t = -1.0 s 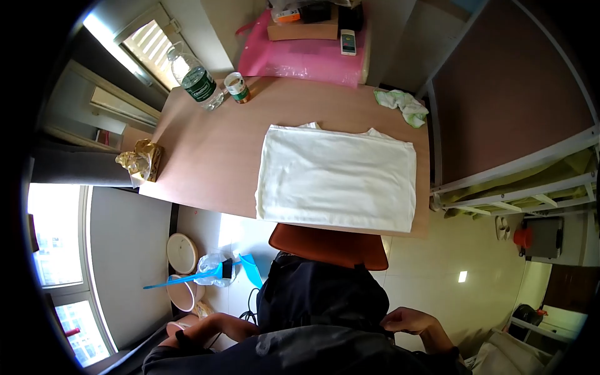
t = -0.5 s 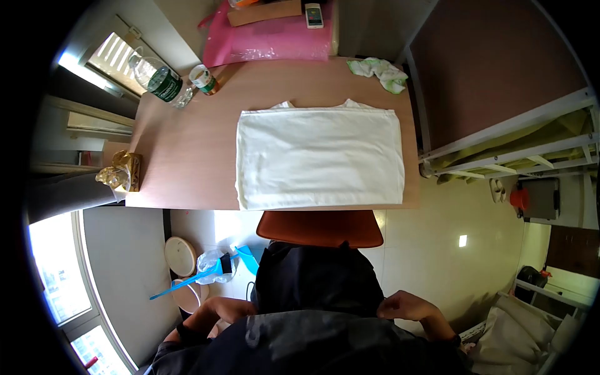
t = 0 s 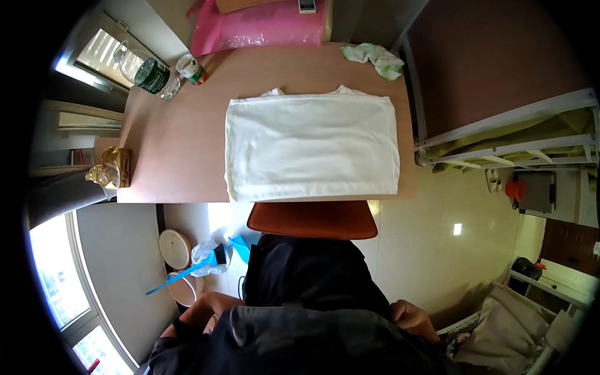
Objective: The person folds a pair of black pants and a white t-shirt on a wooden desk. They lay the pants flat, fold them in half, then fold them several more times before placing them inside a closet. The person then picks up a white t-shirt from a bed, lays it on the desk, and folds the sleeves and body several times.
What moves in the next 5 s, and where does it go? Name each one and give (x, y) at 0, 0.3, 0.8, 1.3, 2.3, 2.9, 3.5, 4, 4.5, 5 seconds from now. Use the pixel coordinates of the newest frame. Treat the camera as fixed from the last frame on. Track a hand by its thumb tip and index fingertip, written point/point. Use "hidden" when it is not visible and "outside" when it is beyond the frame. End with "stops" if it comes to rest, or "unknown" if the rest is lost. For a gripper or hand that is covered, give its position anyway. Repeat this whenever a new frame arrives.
white t-shirt: (312, 146) (312, 146) (312, 146) (310, 145) (280, 154) (319, 139) (342, 151) (344, 150) (338, 153) (341, 147)
left hand: (242, 328)/(247, 327) (241, 318)/(240, 315) (244, 242)/(249, 243) (244, 169)/(239, 168) (215, 175)/(222, 179) (297, 149)/(295, 130) (350, 198)/(353, 187) (328, 201)/(321, 170) (318, 195)/(320, 190) (315, 195)/(319, 191)
right hand: (389, 326)/(397, 325) (382, 315)/(382, 313) (366, 234)/(363, 236) (378, 217)/(374, 220) (295, 195)/(300, 191) (326, 164)/(309, 160) (368, 186)/(376, 175) (373, 182)/(385, 165) (374, 117)/(377, 122) (332, 162)/(336, 146)

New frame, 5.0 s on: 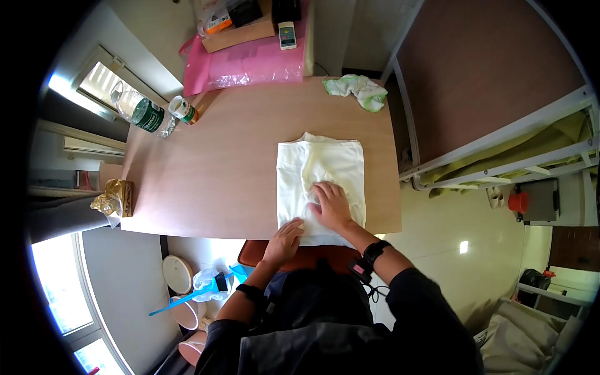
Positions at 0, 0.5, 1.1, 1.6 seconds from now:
right hand: (312, 202)/(315, 186) (353, 150)/(366, 149) (362, 193)/(365, 197) (359, 196)/(363, 194)

